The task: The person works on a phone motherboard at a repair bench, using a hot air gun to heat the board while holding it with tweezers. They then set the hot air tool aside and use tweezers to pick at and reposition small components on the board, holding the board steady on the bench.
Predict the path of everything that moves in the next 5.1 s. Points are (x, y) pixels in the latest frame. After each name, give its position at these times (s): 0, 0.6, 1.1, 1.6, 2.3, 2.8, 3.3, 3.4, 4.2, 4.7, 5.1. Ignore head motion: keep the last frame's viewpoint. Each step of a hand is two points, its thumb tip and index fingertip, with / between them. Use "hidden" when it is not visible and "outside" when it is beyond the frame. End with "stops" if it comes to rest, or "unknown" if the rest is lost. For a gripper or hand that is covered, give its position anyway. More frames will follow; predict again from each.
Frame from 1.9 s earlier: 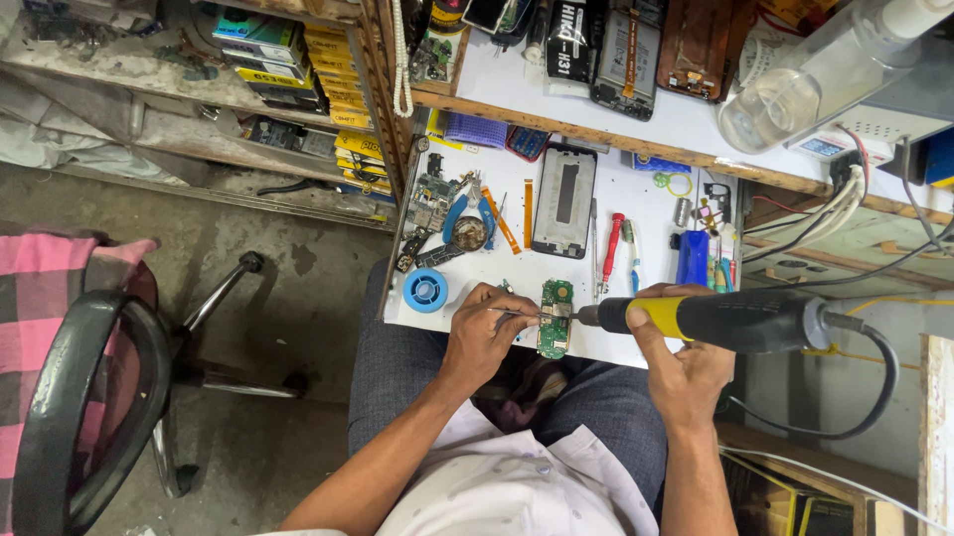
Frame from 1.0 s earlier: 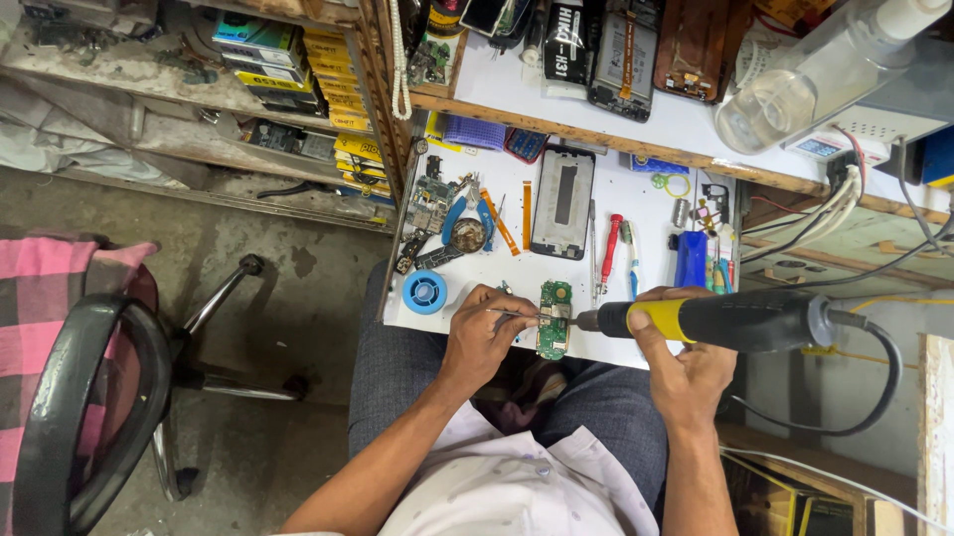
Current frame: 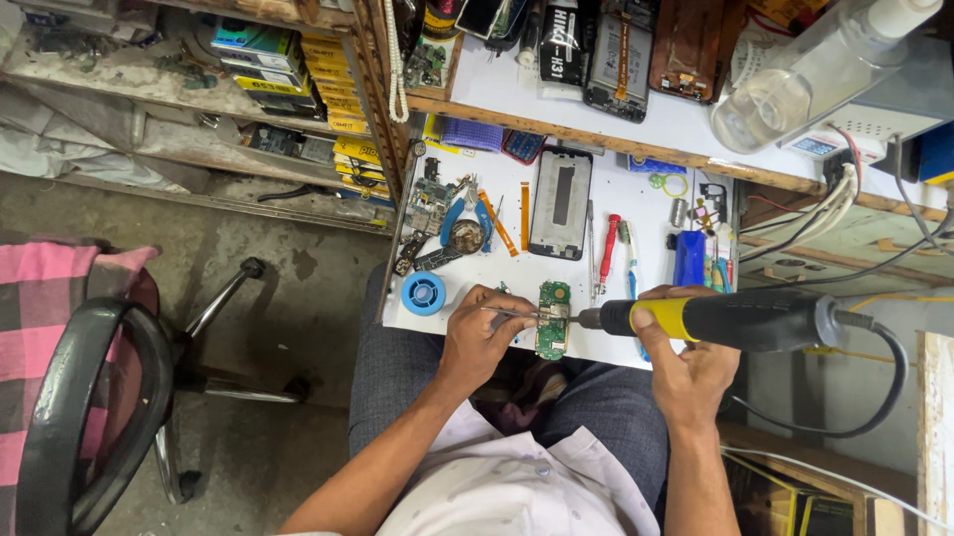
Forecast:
black and yellow hot air gun: (707, 320) (753, 343) (805, 378) (768, 380) (741, 399) (780, 384) (946, 223) outside outside outside outside
metal tweezers: (520, 313) (508, 301) (526, 271) (526, 241) (516, 244) stops
left hand: (531, 321)/(530, 313) (518, 307)/(515, 291) (529, 281)/(519, 272) (520, 264)/(516, 247) (751, 416)/(729, 412) (784, 414)/(749, 378) (733, 419)/(734, 386) (665, 425)/(672, 395) (485, 388)/(488, 370) (489, 371)/(492, 350) (499, 360)/(500, 340)
right hand: (639, 313)/(665, 297) (693, 327)/(722, 311) (761, 362)/(796, 350) (707, 349)/(772, 352) (673, 405)/(700, 390) (729, 421)/(794, 391) (854, 275)/(913, 267) (884, 223)/outside (905, 173)/outside (916, 199)/outside (609, 320)/(610, 296)

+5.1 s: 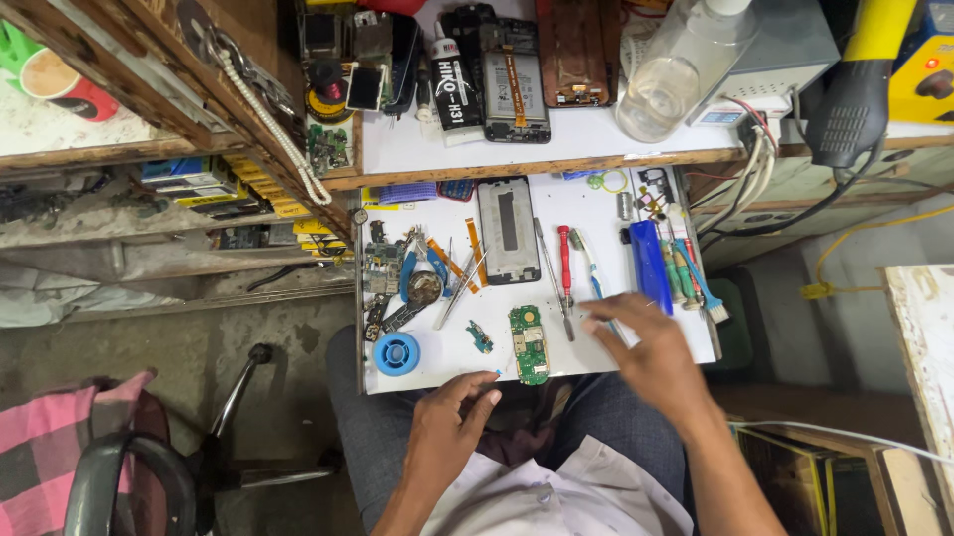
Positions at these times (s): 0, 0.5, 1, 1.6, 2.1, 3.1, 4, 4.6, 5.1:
green phone motherboard: (528, 344) (528, 344) (529, 347) (527, 334) (523, 316) (535, 315) (537, 323) stops
left hand: (496, 395)/(492, 375) (494, 376)/(490, 353) (515, 321)/(542, 310) (488, 318)/(511, 300) (504, 333)/(495, 312) (501, 337)/(516, 347) (502, 346)/(519, 355) (515, 357)/(529, 338) (519, 362)/(508, 310)
right hand: (587, 329)/(581, 305) (528, 356)/(532, 288) (590, 337)/(612, 283) (607, 345)/(629, 300) (613, 345)/(632, 300) (574, 303)/(583, 278) (581, 292)/(590, 282) (538, 347)/(562, 295) (526, 355)/(563, 296)

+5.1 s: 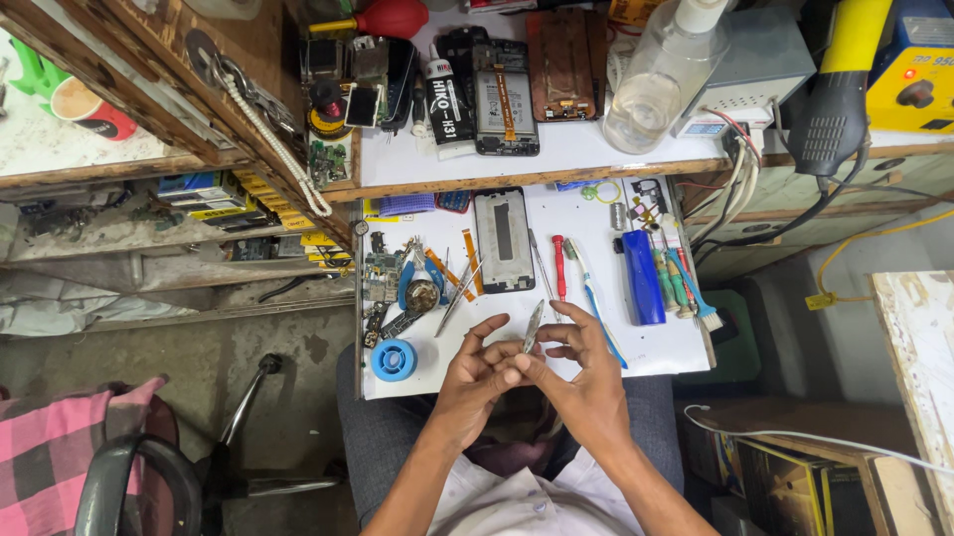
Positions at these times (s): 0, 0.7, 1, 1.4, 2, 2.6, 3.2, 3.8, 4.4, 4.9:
metal tweezers: (458, 298) (458, 298) (458, 298) (452, 291) (542, 258) (566, 301) (556, 312) (623, 312) (598, 358) (574, 360)
green phone motherboard: (532, 331) (504, 332) (479, 334) (469, 331) (470, 329) (474, 334) (474, 339) (495, 327) (516, 318) (516, 324)
small keypad dome sheet: hidden (505, 317) (479, 318) (467, 311) (467, 309) (471, 313) (488, 314) (504, 315) (528, 310) (530, 316)
left hand: (514, 370)/(505, 319) (491, 367)/(482, 320) (470, 373)/(460, 326) (455, 366)/(456, 328) (457, 360)/(465, 331) (458, 364)/(474, 337) (472, 363)/(470, 330) (504, 353)/(466, 309) (507, 346)/(501, 304) (508, 349)/(506, 310)
right hand: (520, 362)/(557, 304) (604, 306)/(613, 297) (522, 302)/(518, 287) (493, 286)/(467, 277) (537, 265)/(542, 241) (537, 305)/(536, 298) (531, 313)/(528, 306) (597, 314)/(598, 304) (590, 363)/(597, 350) (575, 361)/(578, 347)

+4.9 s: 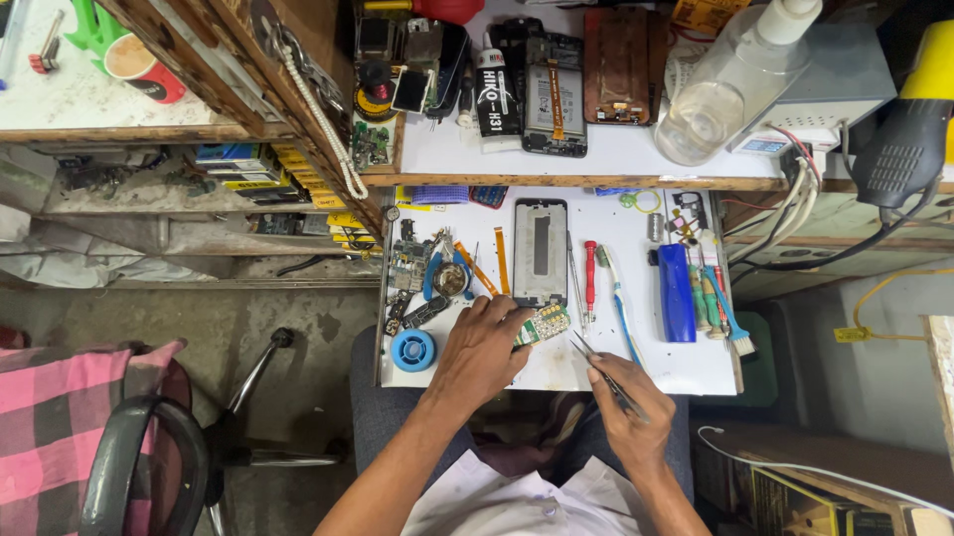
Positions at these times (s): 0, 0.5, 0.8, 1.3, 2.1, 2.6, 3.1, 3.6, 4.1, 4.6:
metal tweezers: (605, 374) (598, 371) (591, 381) (597, 370) (580, 377) (608, 368) (608, 368) (578, 339) (577, 318) (570, 311)
left hand: (525, 351)/(528, 311) (526, 352)/(528, 314) (528, 354)/(529, 316) (527, 353)/(529, 315) (528, 354)/(528, 296) (542, 359)/(525, 301) (554, 344)/(555, 319) (545, 347)/(542, 310) (529, 354)/(521, 320) (528, 351)/(523, 319)
right hand: (593, 370)/(598, 356) (585, 365)/(583, 350) (581, 369)/(576, 354) (582, 360)/(583, 343) (572, 372)/(562, 353) (584, 357)/(587, 339) (591, 361)/(593, 343) (578, 339)/(550, 324) (587, 337)/(558, 325) (561, 312)/(563, 302)

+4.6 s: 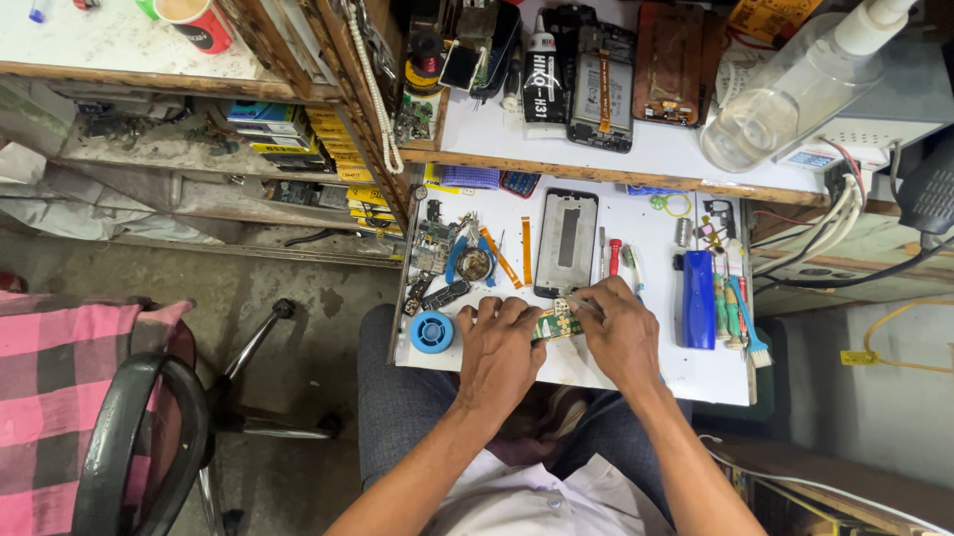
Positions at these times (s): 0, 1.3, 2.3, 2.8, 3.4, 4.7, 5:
metal tweezers: (587, 308) (593, 349) (574, 404) (571, 403) (600, 426) (605, 426) (610, 422)
green phone motherboard: (552, 323) (558, 338) (552, 351) (556, 354) (562, 373) (560, 381) (563, 380)
small keypad dome sheet: (563, 314) (627, 282) stops
left hand: (542, 344)/(539, 312) (537, 345)/(556, 320) (533, 384)/(531, 377) (536, 381)/(534, 353) (541, 391)/(554, 357) (545, 427)/(556, 353) (550, 433)/(556, 351)
right hand: (577, 309)/(580, 299) (599, 352)/(597, 330) (562, 395)/(579, 363) (561, 401)/(585, 363) (575, 416)/(594, 399) (570, 422)/(568, 424) (601, 418)/(596, 419)

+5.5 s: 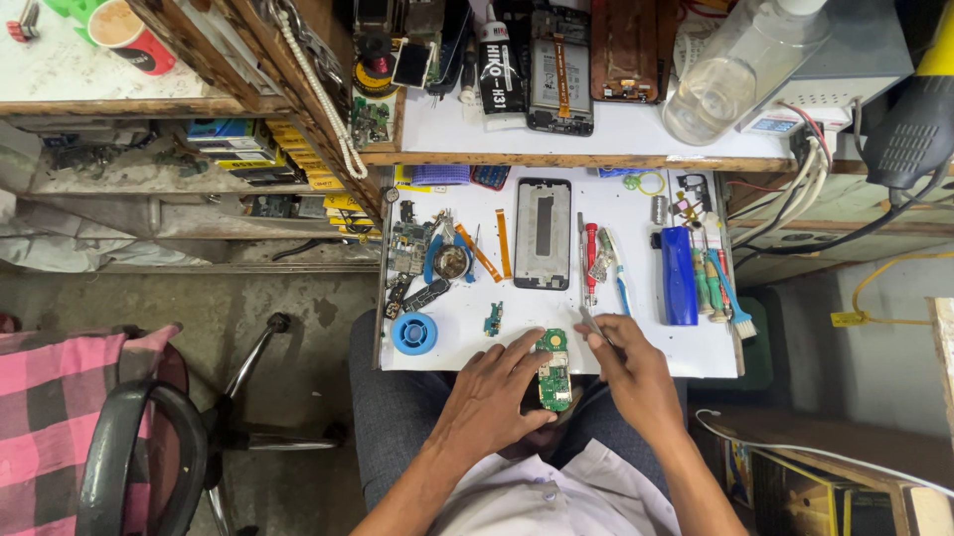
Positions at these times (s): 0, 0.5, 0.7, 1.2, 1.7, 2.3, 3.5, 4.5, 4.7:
white phone battery: hidden hidden hidden hidden hidden hidden (556, 301) (561, 314) (563, 319)
right hand: (592, 341)/(592, 326) (600, 327)/(602, 308) (589, 329)/(587, 312) (590, 311)/(577, 284) (537, 176)/(561, 169) (526, 153)/(549, 141) (571, 323)/(575, 295) (589, 353)/(565, 305) (590, 358)/(568, 311)

